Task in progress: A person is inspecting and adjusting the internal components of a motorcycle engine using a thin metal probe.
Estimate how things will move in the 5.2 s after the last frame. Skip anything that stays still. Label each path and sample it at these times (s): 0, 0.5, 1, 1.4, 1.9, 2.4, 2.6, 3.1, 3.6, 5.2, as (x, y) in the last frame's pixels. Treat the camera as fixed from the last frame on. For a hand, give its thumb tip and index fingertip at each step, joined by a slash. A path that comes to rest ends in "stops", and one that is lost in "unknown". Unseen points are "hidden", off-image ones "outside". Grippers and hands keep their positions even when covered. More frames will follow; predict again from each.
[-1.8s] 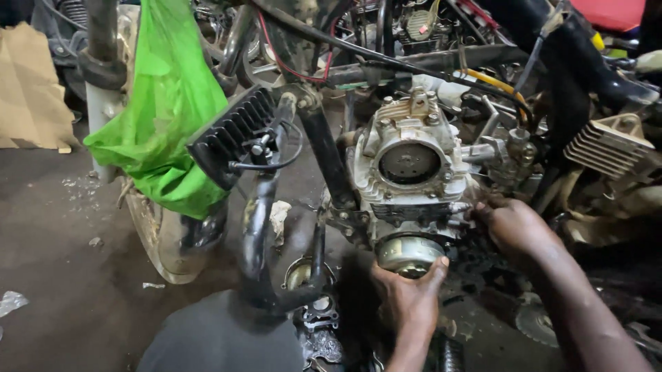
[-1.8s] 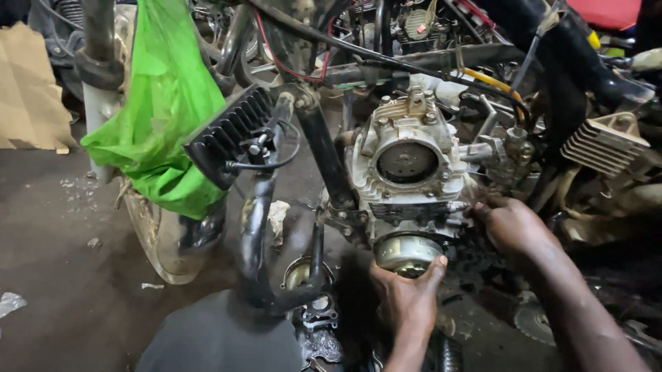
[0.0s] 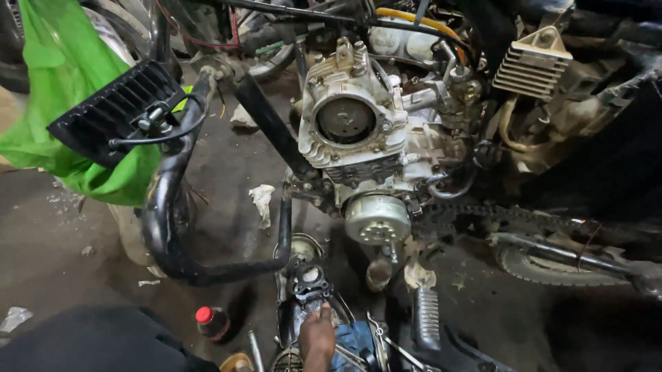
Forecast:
small thin metal wrench: hidden hidden hidden (427, 162) (419, 159) (420, 161) (421, 163) (435, 162) (433, 221) hidden

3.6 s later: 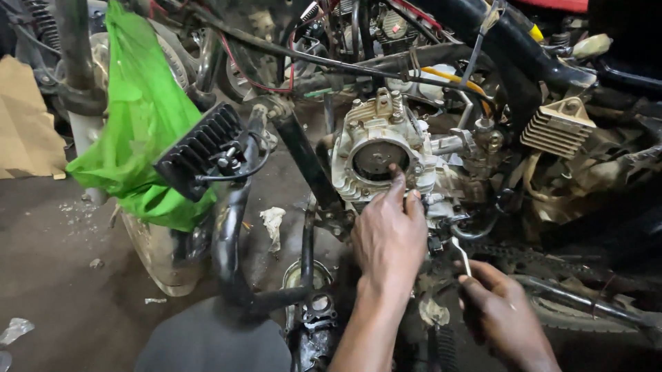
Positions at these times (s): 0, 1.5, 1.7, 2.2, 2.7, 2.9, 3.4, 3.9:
left hand: (412, 195)/(400, 180) (326, 144)/(327, 137) (331, 139)/(333, 134) (332, 142)/(337, 134) (330, 139)/(343, 140) (334, 137)/(341, 136) stops
right hand: (461, 277)/(449, 267) (470, 280)/(475, 267) (441, 172)/(441, 165) (415, 126)/(405, 123) (412, 123)/(402, 121) stops

